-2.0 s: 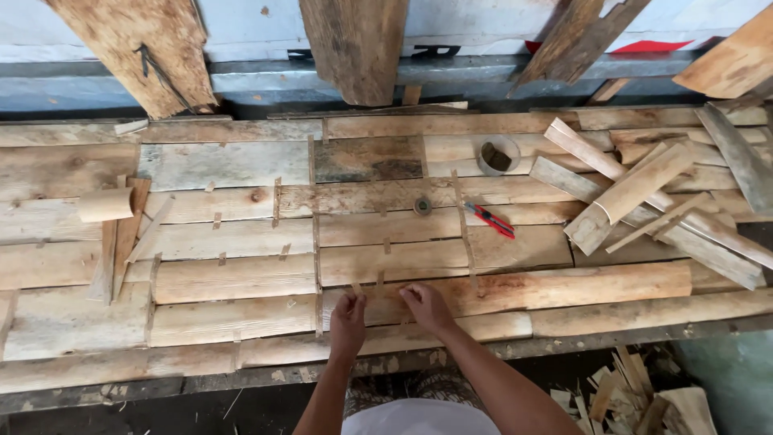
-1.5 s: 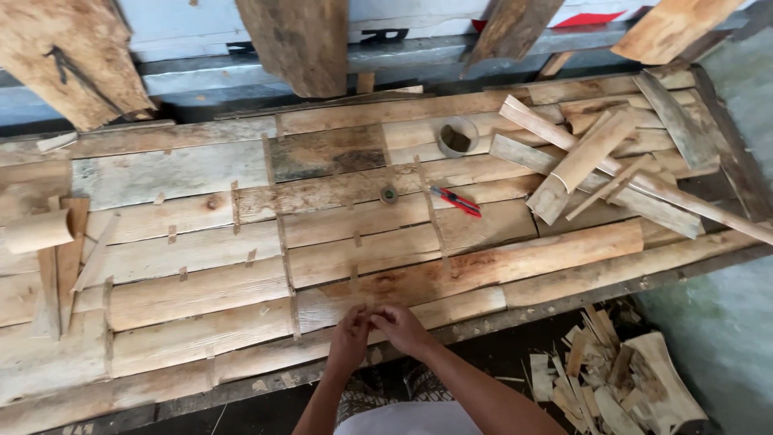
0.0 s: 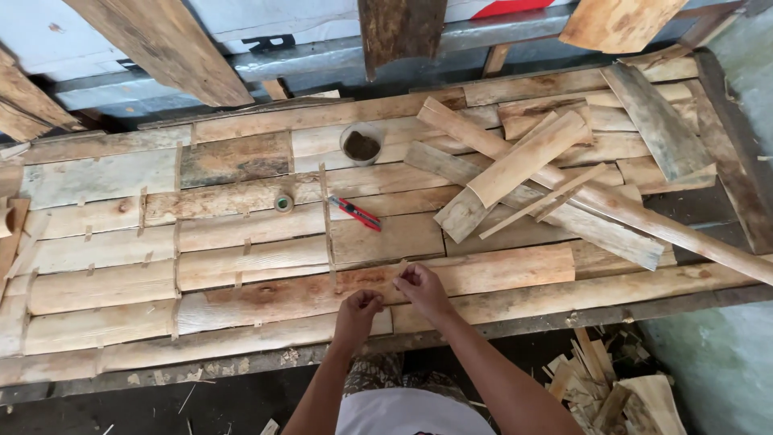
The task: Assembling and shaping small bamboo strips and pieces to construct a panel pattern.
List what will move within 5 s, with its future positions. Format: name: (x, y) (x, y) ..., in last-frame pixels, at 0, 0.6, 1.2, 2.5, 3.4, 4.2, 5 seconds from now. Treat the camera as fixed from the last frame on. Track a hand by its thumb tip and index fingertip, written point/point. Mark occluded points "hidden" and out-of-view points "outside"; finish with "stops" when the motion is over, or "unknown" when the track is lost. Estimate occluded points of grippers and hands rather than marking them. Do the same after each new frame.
short strip of brown paper tape: (384, 288) (379, 248) (365, 190) (365, 166) (358, 183) (351, 222) (412, 262)
left hand: (380, 297)/(382, 298) (368, 257)/(371, 253) (356, 195)/(354, 194) (356, 169)/(348, 155) (346, 185)/(337, 176) (336, 212)/(345, 203) (377, 295)/(371, 267)
right hand: (396, 279)/(401, 281) (384, 241)/(392, 243) (371, 188)/(381, 192) (368, 168)/(389, 160) (364, 157)/(383, 156) (363, 230)/(366, 225) (411, 269)/(417, 271)

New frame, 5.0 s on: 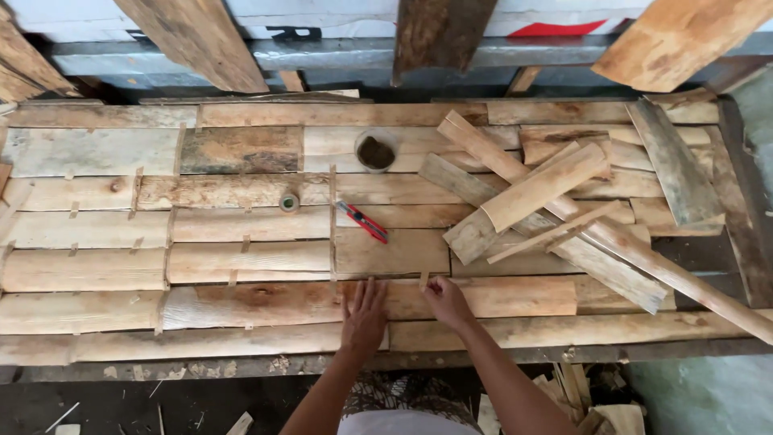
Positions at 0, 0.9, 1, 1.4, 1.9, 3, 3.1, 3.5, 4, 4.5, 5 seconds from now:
short strip of brown paper tape: (424, 282) (427, 283) (425, 291) (418, 306) (417, 285) (422, 287) (416, 288) (397, 321) stops
left hand: (386, 312)/(384, 283) (381, 314)/(389, 287) (381, 315)/(389, 287) (387, 316)/(390, 286) (385, 316)/(389, 288) (378, 322)/(393, 292) (379, 321)/(393, 291) (376, 320)/(392, 290) (377, 321)/(391, 289) (377, 320)/(388, 287) (398, 337)/(388, 286)
right hand: (422, 289)/(428, 292) (423, 296)/(427, 297) (422, 297)/(427, 298) (417, 308)/(422, 310) (414, 294)/(420, 291) (425, 289)/(423, 289) (419, 293)/(421, 296) (395, 335)/(400, 333) (398, 335)/(403, 321) stops

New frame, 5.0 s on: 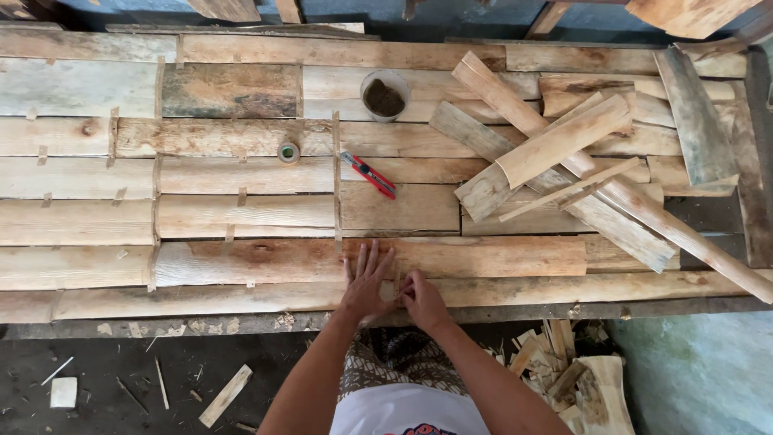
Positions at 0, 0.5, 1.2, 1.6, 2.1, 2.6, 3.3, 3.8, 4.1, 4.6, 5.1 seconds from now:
right hand: (402, 294)/(408, 283) (401, 293)/(407, 284) (401, 277)/(410, 268) (404, 257)/(411, 253) (399, 261)/(406, 259) (396, 260)/(406, 259) (398, 257)/(405, 255) (400, 251)/(411, 245) (396, 260)/(412, 249) (395, 262)/(413, 250) (401, 264)/(410, 245)

